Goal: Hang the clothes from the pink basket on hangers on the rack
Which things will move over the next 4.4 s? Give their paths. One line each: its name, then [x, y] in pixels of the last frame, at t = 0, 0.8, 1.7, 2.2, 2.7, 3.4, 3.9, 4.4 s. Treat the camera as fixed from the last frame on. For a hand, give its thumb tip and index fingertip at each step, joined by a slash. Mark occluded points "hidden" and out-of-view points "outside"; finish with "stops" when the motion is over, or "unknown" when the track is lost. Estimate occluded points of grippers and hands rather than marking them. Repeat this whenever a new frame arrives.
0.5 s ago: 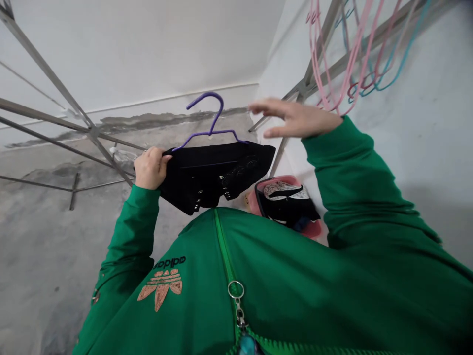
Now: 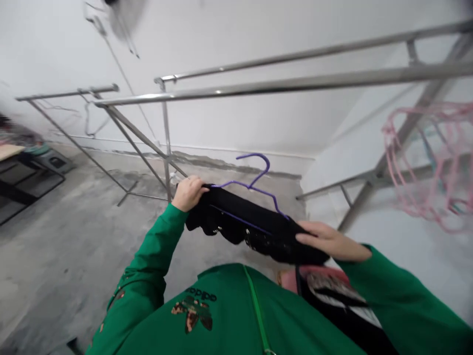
black top: [248, 222] [150, 184] [121, 162] [193, 159] stops
purple hanger: [250, 187] [139, 124] [115, 120] hidden hidden hidden hidden hidden
black top with white lace collar: [340, 301] [340, 301] [340, 301] [340, 301] [340, 301] [354, 301] [403, 318] [401, 251]
left hand: [207, 188]/[205, 185] [164, 250]/[167, 250] [173, 250]/[176, 253] [239, 242]/[238, 244] [276, 280]/[270, 281] [275, 277]/[272, 279] [359, 289]/[370, 276] [445, 197]/[424, 192]
right hand: [296, 235]/[284, 232] [168, 158]/[173, 162] [150, 170]/[153, 171] unknown

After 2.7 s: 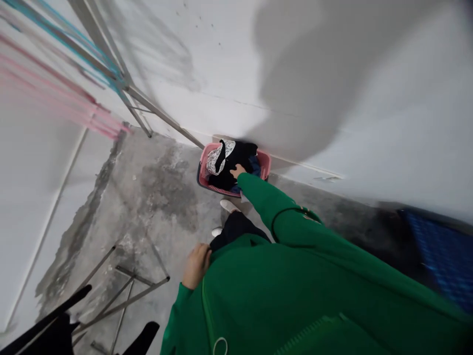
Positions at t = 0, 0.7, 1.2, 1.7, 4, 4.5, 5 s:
black top with white lace collar: [229, 163] [228, 162] [230, 177] [160, 219] [133, 266] [144, 257] [142, 250]
left hand: [210, 251]/[212, 250] [210, 238]/[212, 238] [213, 199]/[204, 182] [23, 233]/[24, 235] [70, 336]/[70, 334] [123, 292]/[117, 280] [103, 311]/[106, 298]
right hand: [230, 167]/[232, 160] [236, 149]/[234, 148] [244, 171]/[240, 158] [209, 165]/[210, 143] [103, 232]/[109, 232] [54, 288]/[37, 295] [83, 234]/[77, 237]

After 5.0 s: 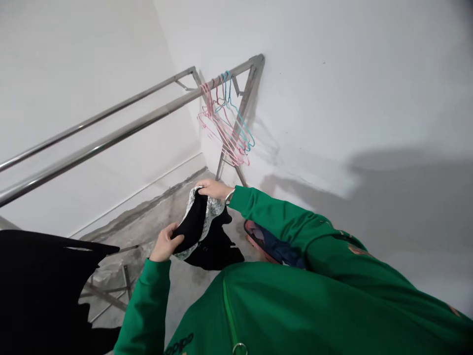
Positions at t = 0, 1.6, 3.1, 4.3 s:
black top with white lace collar: [205, 227] [173, 249] [187, 255] [189, 243]
pink hanger: [216, 126] [221, 219] [205, 237] [190, 204]
left hand: [181, 236]/[182, 233] [138, 229]/[137, 233] [163, 231]/[165, 225] [167, 225]/[164, 223]
right hand: [199, 194]/[194, 194] [225, 218]/[218, 217] [203, 233]/[199, 237] [204, 227]/[200, 223]

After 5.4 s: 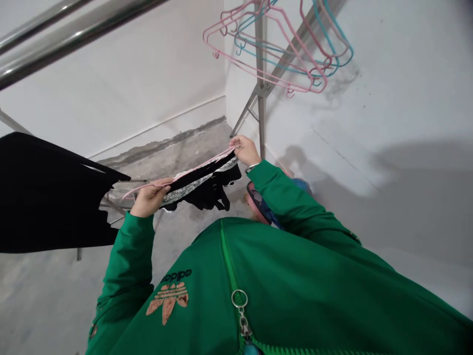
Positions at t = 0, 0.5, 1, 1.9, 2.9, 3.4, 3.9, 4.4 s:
black top with white lace collar: [201, 184] [200, 183] [195, 193] [195, 191] [183, 179] [177, 182] [174, 178] [181, 177]
pink hanger: [185, 173] [179, 174] [165, 176] [177, 159] [161, 139] [143, 138] [144, 142] [148, 143]
left hand: [170, 186]/[174, 184] [166, 184]/[170, 183] [157, 179]/[161, 179] [149, 190]/[143, 177] [115, 177]/[123, 170] [143, 164]/[146, 165] [132, 148]/[130, 153] [141, 156]/[139, 159]
right hand: [235, 151]/[231, 143] [237, 150]/[229, 144] [225, 159]/[220, 159] [222, 150]/[216, 150] [228, 143]/[223, 144] [214, 140]/[209, 142] [211, 152]/[208, 153] [215, 155]/[210, 155]

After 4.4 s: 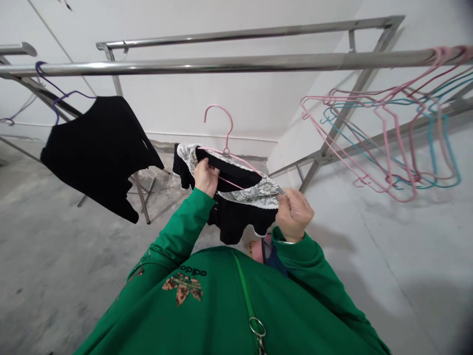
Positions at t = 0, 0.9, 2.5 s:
black top with white lace collar: [235, 195] [234, 208] [210, 211]
pink hanger: [226, 154] [234, 165] [198, 156]
left hand: [208, 158]/[207, 160] [186, 165]/[193, 156] [164, 162]/[165, 155]
right hand: [281, 196]/[275, 193] [292, 206]/[284, 203] [238, 202]/[225, 201]

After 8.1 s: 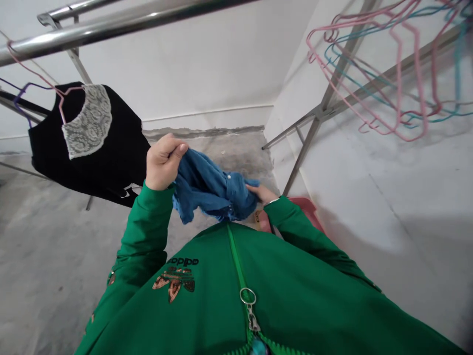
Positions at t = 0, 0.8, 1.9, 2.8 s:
blue garment: [214, 192] [223, 189] [240, 207] [238, 196]
pink hanger: [373, 69] [373, 69] [371, 44] [243, 161]
left hand: [188, 145]/[189, 152] [180, 174]/[187, 161] [224, 181]/[224, 179] [213, 171]/[220, 163]

